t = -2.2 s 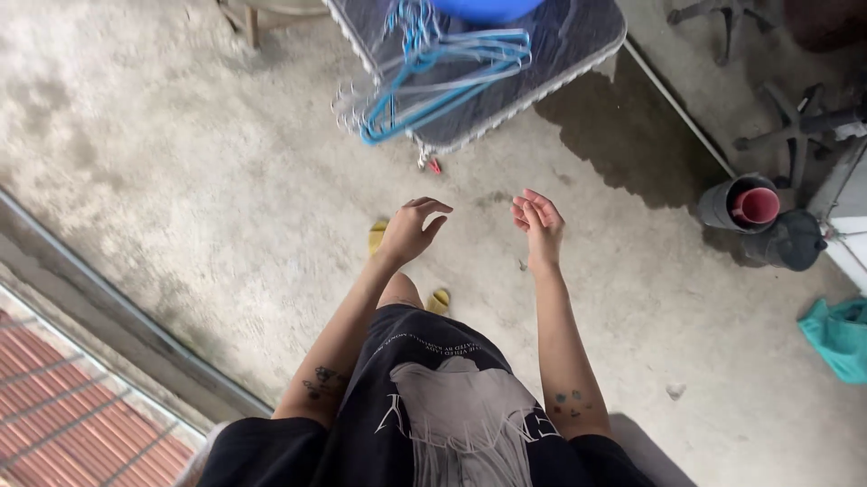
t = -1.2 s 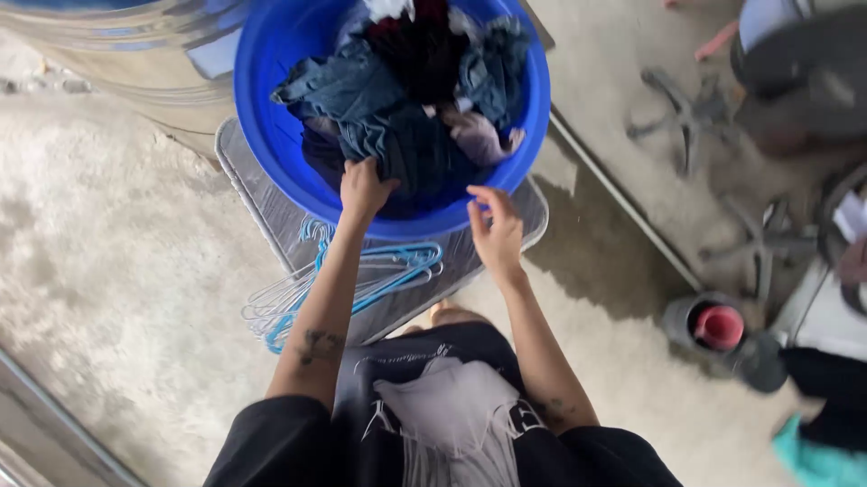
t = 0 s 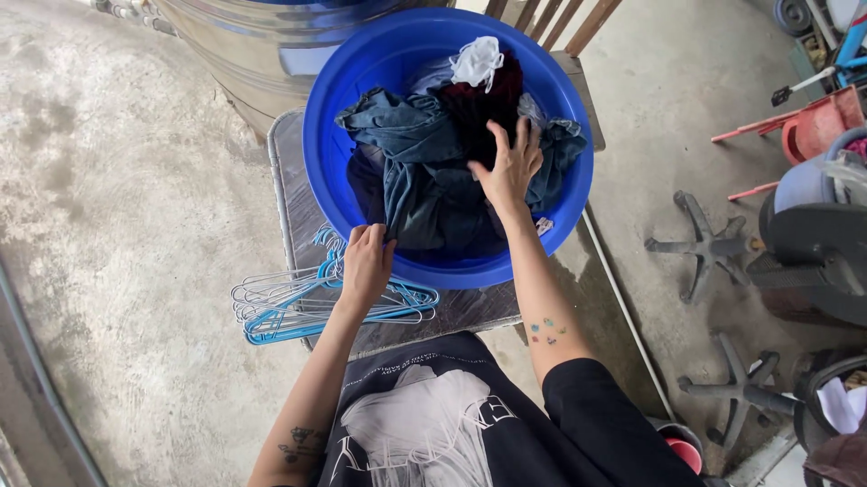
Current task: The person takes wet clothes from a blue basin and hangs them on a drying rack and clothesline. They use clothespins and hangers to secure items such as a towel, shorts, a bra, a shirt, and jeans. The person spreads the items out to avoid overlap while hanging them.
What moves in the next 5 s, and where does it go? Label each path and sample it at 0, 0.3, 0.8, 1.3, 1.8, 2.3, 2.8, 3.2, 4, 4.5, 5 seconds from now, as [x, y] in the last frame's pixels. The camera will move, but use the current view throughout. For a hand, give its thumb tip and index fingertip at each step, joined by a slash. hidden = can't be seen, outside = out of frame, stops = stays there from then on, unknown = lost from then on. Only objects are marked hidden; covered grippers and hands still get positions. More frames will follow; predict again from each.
white face mask: [477, 62] [477, 62] [477, 62] [477, 62] [467, 61] [428, 227] [449, 290] [476, 308] outside outside outside
black T-shirt: [477, 119] [491, 122] [478, 155] [454, 188] [437, 198] [444, 193] [444, 193] [444, 193] [444, 193] [444, 193] hidden
blue denim jeans: [413, 156] [408, 155] [395, 145] [395, 145] [395, 145] [395, 145] [395, 145] [395, 145] [395, 145] hidden hidden
left hand: [392, 241]/[385, 234] [392, 244]/[385, 237] [448, 211]/[449, 212] [426, 248]/[420, 249] [404, 234]/[392, 247] [427, 230]/[429, 218] [417, 288]/[420, 305] [467, 340]/[464, 327] outside outside outside
right hand: [472, 164]/[491, 122] [509, 148]/[515, 142] [465, 250]/[467, 232] [502, 103]/[504, 97] [475, 72]/[474, 60] [434, 217]/[456, 212] [473, 269]/[492, 260] [517, 296]/[515, 245] outside outside outside

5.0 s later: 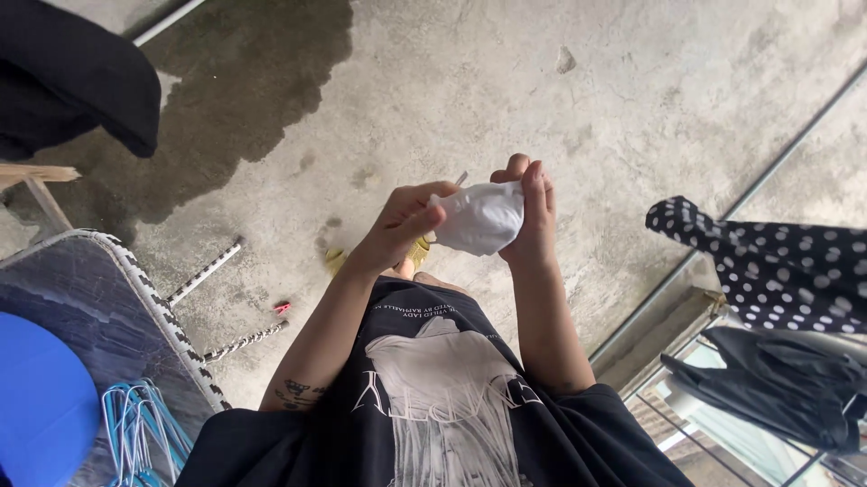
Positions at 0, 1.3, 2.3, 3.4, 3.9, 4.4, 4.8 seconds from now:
white face mask: [478, 218] outside outside hidden hidden hidden hidden
left hand: [443, 213]/[469, 215] outside unknown
right hand: [537, 167]/[520, 197] outside unknown

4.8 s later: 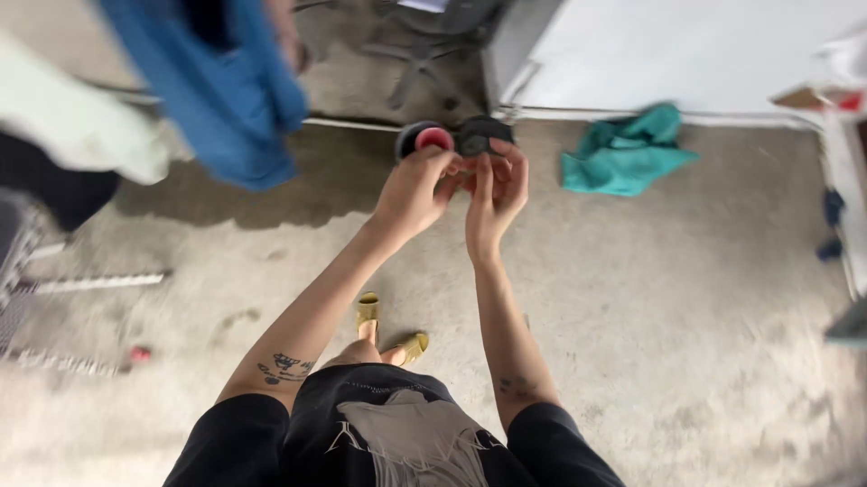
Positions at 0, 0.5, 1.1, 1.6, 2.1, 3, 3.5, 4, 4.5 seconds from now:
left hand: [458, 181]/[461, 172] [215, 289]/[215, 279] outside outside outside outside outside outside outside
right hand: [486, 154]/[491, 145] [231, 264]/[228, 256] outside outside outside outside outside outside outside

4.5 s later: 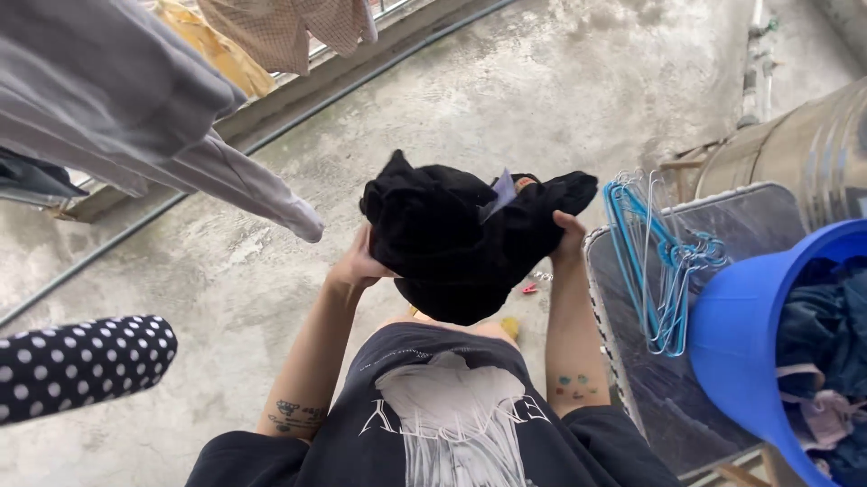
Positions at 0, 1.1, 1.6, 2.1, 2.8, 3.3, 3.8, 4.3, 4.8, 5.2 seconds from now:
black T-shirt: [461, 237] [451, 150] [434, 190] [460, 198] [527, 183] [533, 155] [508, 38] [534, 33] [527, 68] outside
left hand: [390, 261]/[389, 201] [404, 146]/[406, 151] [371, 119]/[369, 140] [358, 142]/[352, 146] [539, 177]/[536, 163] [508, 125]/[509, 116] [526, 14]/[547, 3] outside [492, 6]/[493, 7] outside
right hand: [550, 211]/[540, 189] [495, 201]/[492, 189] [476, 194]/[465, 184] [504, 197]/[491, 164] [556, 174]/[543, 150] [556, 101]/[557, 79] [559, 49]/[553, 7] [587, 42]/[574, 32] [597, 70]/[600, 62] outside

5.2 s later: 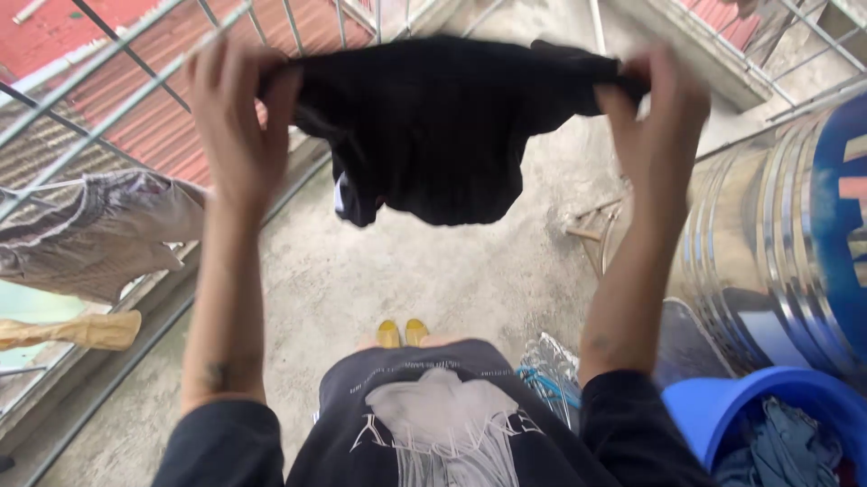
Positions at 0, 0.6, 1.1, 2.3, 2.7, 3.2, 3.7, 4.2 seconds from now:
black T-shirt: [433, 124] [385, 262] [433, 178] [423, 287] [455, 291] [450, 303] [397, 285] [398, 272]
silver wire hanger: hidden hidden hidden hidden [567, 431] [603, 443] [602, 431] [544, 283]
left hand: [291, 68]/[283, 80] [311, 194]/[309, 191] [288, 165]/[283, 170] [421, 289]/[411, 292] [433, 272]/[417, 275] [432, 281]/[420, 282] [384, 290]/[379, 278] [392, 259]/[388, 252]
right hand: [604, 91]/[624, 78] [473, 226]/[477, 212] [573, 165]/[581, 169] [587, 421]/[609, 416] [589, 443]/[596, 445] [597, 458]/[605, 445] [635, 425]/[613, 424] [563, 297]/[549, 289]

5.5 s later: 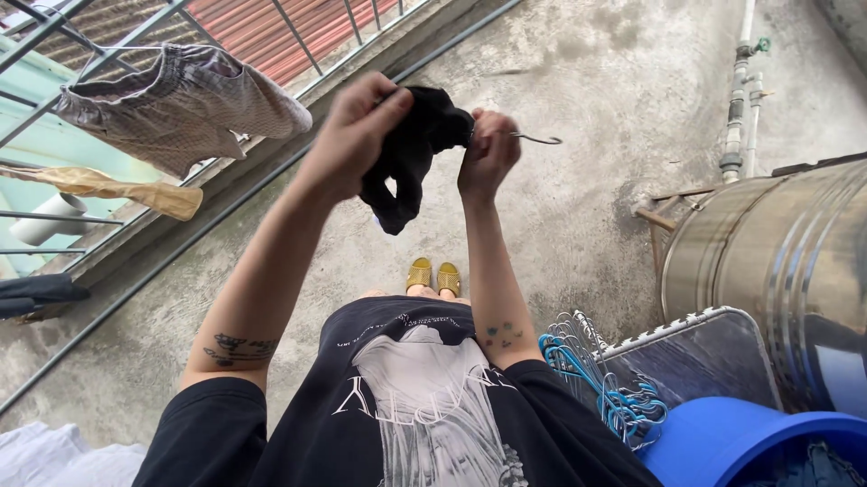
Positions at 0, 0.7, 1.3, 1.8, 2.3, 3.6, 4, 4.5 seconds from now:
black T-shirt: [410, 152] [396, 185] [417, 198] [434, 196] [423, 207] [370, 78] [384, 179] [380, 188]
silver wire hanger: [481, 138] [476, 145] [472, 160] [464, 158] [432, 174] [421, 49] [382, 127] [402, 86]
left hand: [406, 95]/[401, 106] [303, 131]/[309, 128] [361, 181]/[362, 173] [366, 183]/[367, 176] [311, 192]/[320, 188] outside [298, 127]/[303, 118] [272, 101]/[282, 90]
right hand: [488, 120]/[476, 142] [484, 137]/[481, 113] [471, 147]/[479, 167] [515, 156]/[519, 132] [545, 142]/[556, 145] [602, 11]/outside [498, 126]/[483, 115] [516, 131]/[512, 133]

